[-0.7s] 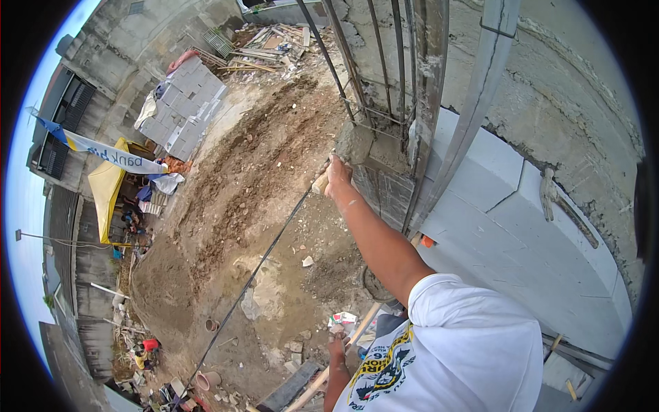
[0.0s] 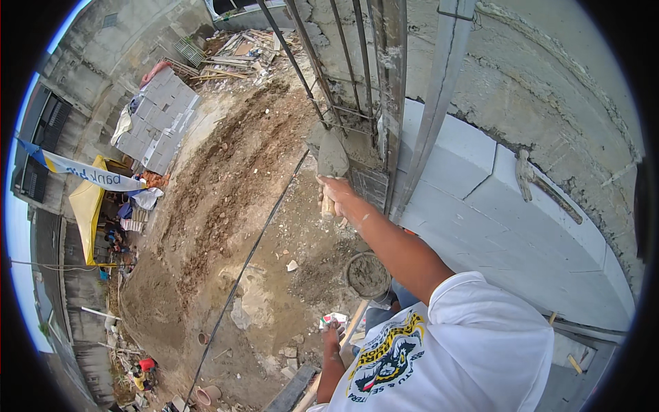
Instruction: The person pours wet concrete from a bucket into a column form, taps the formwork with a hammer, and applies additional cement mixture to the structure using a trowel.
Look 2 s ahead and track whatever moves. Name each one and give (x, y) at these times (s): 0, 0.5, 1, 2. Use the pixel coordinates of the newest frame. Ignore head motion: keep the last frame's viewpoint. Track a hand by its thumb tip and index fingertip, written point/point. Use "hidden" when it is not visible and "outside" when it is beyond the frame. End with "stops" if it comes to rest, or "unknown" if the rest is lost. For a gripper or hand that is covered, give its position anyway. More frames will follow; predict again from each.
trowel with wooden handle: (331, 169) (371, 208) (364, 253) (383, 277)
left hand: (334, 321)/(335, 321) (337, 321)/(340, 320) (341, 325)/(343, 325) (391, 311)/(392, 315)
right hand: (320, 175)/(323, 182) (361, 220)/(362, 227) (362, 282)/(368, 283) (422, 313)/(422, 309)

